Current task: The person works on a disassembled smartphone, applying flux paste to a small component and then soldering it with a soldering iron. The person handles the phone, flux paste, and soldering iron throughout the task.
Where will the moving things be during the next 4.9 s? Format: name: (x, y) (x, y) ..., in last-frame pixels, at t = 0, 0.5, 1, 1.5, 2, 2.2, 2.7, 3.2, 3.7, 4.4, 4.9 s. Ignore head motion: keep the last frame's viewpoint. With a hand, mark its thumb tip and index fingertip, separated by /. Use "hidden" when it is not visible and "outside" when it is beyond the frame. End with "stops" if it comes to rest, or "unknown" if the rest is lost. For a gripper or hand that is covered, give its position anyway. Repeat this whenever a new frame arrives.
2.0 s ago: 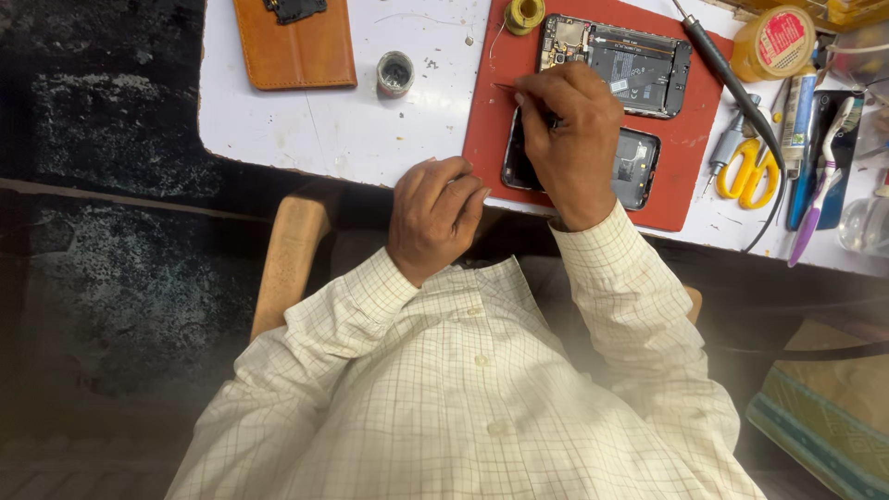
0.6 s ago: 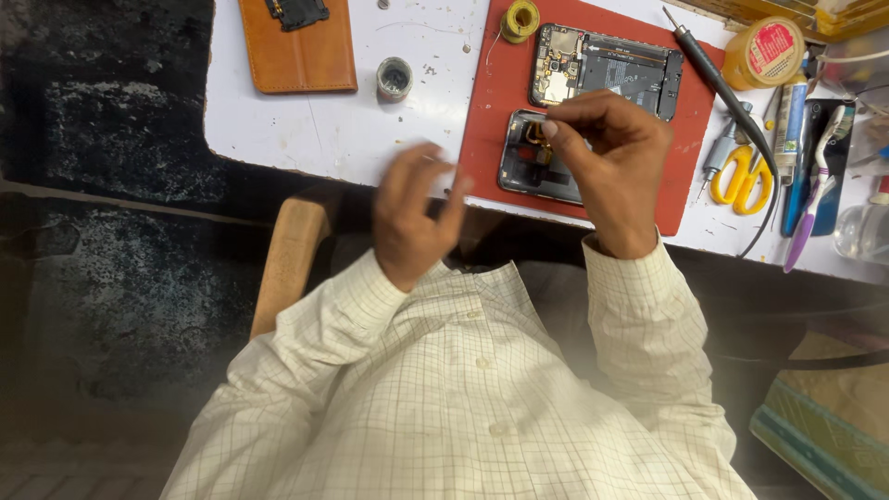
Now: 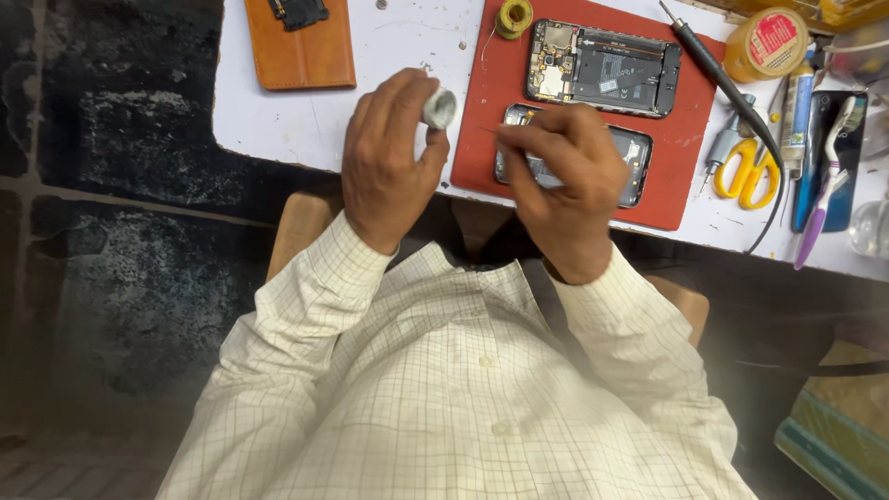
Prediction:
small round paste jar: (438, 108) (458, 135) (449, 132) (440, 126) (409, 99) (403, 94) (395, 92) stops
small scalpel blade: (493, 132) (502, 130) (509, 128) (515, 128) (522, 111) (500, 105) (488, 101) (484, 102) (488, 103) (539, 143) (539, 148)
phone back cover with orange flex cable: (611, 161) (611, 161) (611, 161) (611, 161) (611, 161) (611, 161) (611, 161) (611, 161) (611, 161) (572, 145) (581, 150)
left hand: (430, 124)/(425, 83) (440, 143)/(454, 106) (447, 140)/(443, 105) (450, 137)/(433, 101) (428, 117)/(397, 75) (423, 111)/(388, 70) (421, 109)/(381, 66) (419, 110)/(380, 69) (419, 114)/(379, 67) (505, 183)/(494, 153) (505, 191)/(498, 180)
right hand: (506, 140)/(510, 130) (481, 145)/(474, 131) (531, 131)/(524, 126) (540, 129)/(529, 126) (535, 122)/(534, 106) (512, 111)/(516, 101) (499, 103)/(500, 94) (497, 106)/(498, 95) (502, 105)/(504, 97) (545, 157)/(552, 138) (546, 160)/(555, 152)

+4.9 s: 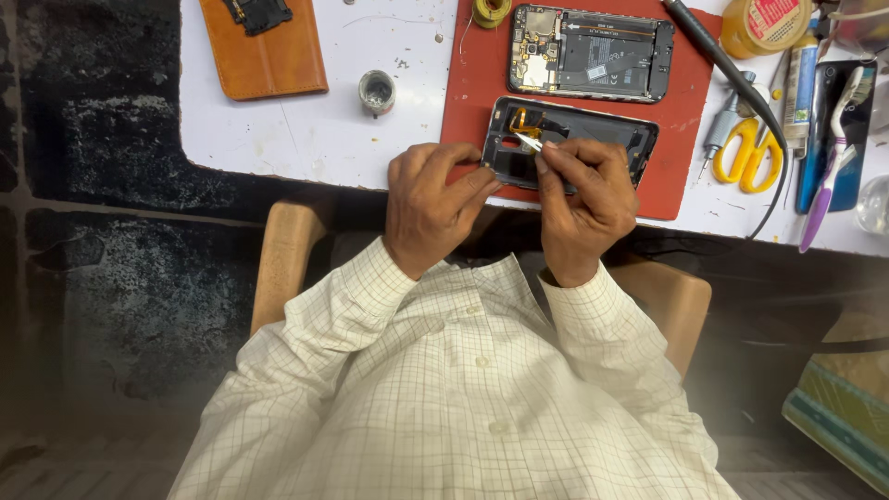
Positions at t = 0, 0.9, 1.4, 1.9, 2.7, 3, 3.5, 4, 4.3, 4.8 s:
small scalpel blade: (531, 142) (503, 123) stops
right hand: (539, 154)/(547, 146) (512, 136)/(512, 127) stops

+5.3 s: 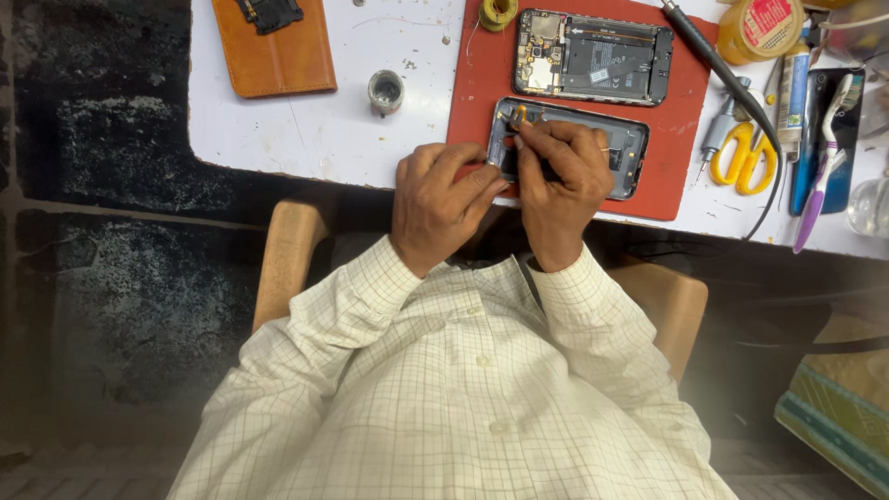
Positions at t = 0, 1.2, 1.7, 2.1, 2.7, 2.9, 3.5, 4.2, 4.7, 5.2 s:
small scalpel blade: (515, 124) (522, 123) (691, 129) (674, 142) stops
black soldering iron: (702, 47) (702, 47) (702, 47) (713, 56) (782, 63) (750, 97) (635, 216) (746, 245) (863, 240) (832, 261)
left hand: (502, 186)/(494, 171) (504, 186)/(496, 171) (505, 186)/(495, 175) (502, 188)/(493, 175) (574, 262)/(567, 245) (630, 264)/(630, 217) (677, 296)/(690, 308) (605, 327)/(612, 311) (514, 289)/(514, 283) (511, 86)/(485, 81)
right hand: (523, 137)/(524, 125) (526, 135)/(525, 126) (692, 139)/(702, 137) (719, 151)/(743, 134) (814, 153)/(835, 123) (782, 226)/(790, 224) (618, 341)/(662, 272) (769, 351)/(776, 275) (882, 327)/(881, 264) (832, 292)/(860, 277)

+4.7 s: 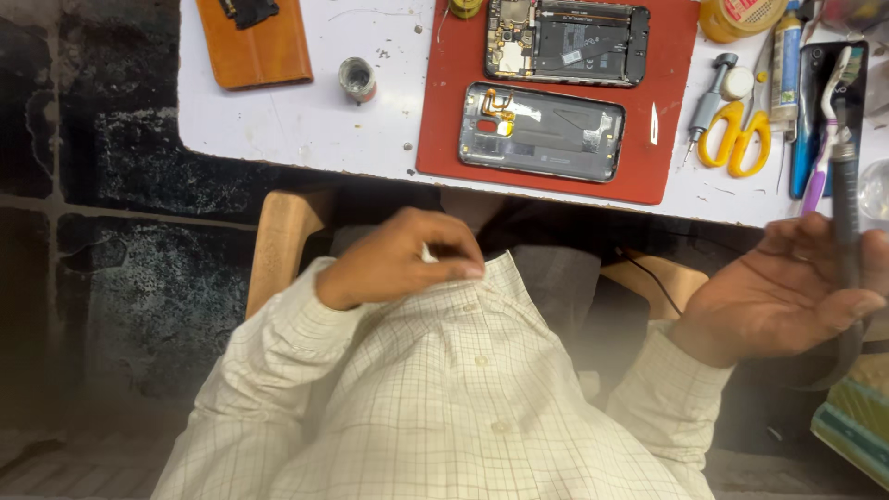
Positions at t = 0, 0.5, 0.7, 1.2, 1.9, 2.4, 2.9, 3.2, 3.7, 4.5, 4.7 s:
black soldering iron: (846, 215) (814, 239) (807, 236) (788, 230) (750, 213) (674, 102) (648, 101) (627, 81) (550, 47) (566, 42) (567, 46)
left hand: (479, 274)/(482, 269) (472, 76)/(449, 73) (479, 48)/(454, 45) (471, 37)/(464, 37) (459, 32)/(456, 27) (463, 35)/(469, 4) (460, 72)/(491, 27) (451, 115)/(485, 28) (466, 125)/(487, 30) (491, 89)/(502, 56) (487, 83)/(496, 45)
right hand: (865, 305)/(866, 239) (811, 270)/(842, 254) (812, 268)/(837, 254) (793, 258)/(815, 243) (756, 259)/(777, 228) (631, 159)/(653, 136) (600, 154)/(631, 134) (571, 142)/(604, 125) (484, 100)/(513, 91) (511, 89)/(538, 75) (508, 99)/(536, 82)

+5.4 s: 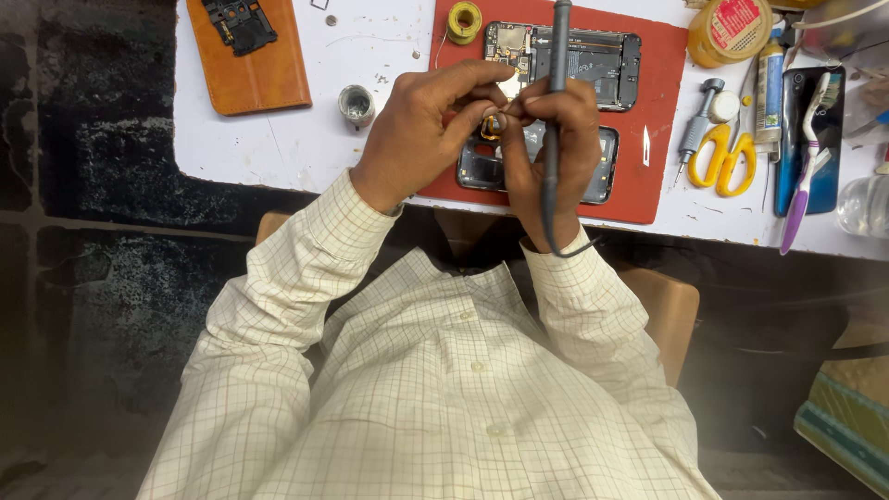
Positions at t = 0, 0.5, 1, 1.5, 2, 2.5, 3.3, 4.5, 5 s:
black soldering iron: (558, 67) (612, 69) (699, 105) (704, 111) (705, 111) (718, 109) (719, 110) (568, 75) (555, 78)
left hand: (496, 104)/(508, 67) (496, 89)/(496, 86) (458, 88)/(455, 90) (442, 88)/(434, 98) (436, 98)/(433, 111) (436, 98)/(430, 112) (437, 93)/(435, 110) (455, 115)/(444, 130) (450, 119)/(439, 134)
right hand: (503, 112)/(535, 102) (597, 97)/(609, 76) (721, 156)/(708, 124) (711, 175)/(707, 142) (714, 170)/(710, 141) (724, 171)/(722, 144) (727, 176)/(723, 149) (610, 50)/(570, 65) (556, 66)/(543, 64)

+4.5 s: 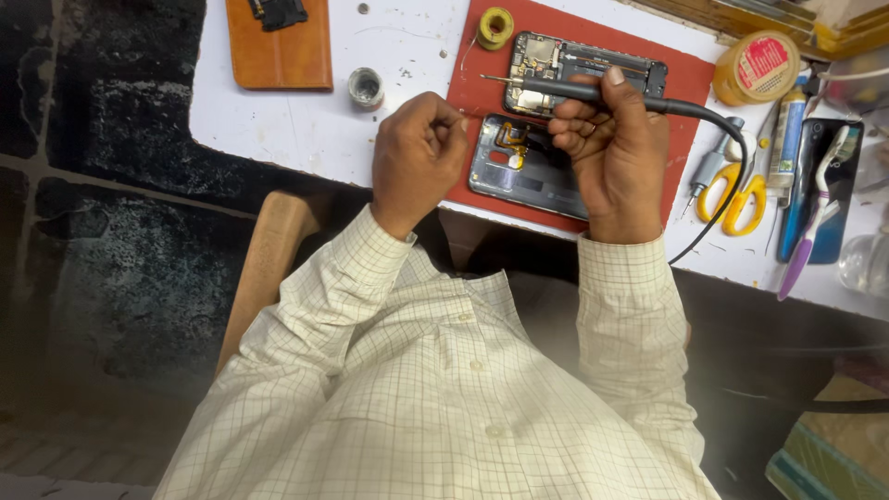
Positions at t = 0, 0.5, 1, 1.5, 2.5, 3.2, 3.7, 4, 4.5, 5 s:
black soldering iron: (578, 92) (566, 94) (543, 99) (544, 99) (639, 159) (589, 146) (598, 126) (599, 166) (588, 203) (567, 208)
left hand: (463, 118)/(450, 132) (457, 122)/(445, 136) (457, 123)/(447, 138) (459, 124)/(449, 137) (478, 135)/(472, 129) (482, 126)/(481, 127) (481, 131)/(480, 127) (477, 130)/(482, 119) (479, 116)/(477, 87) (486, 129)/(486, 95)
right hand: (622, 72)/(581, 83) (568, 82)/(555, 78) (527, 90)/(523, 77) (528, 91)/(522, 78) (673, 164)/(649, 154) (562, 176)/(564, 154) (533, 153)/(562, 136) (535, 193)/(565, 183) (534, 225)/(557, 224) (552, 248)/(567, 214)

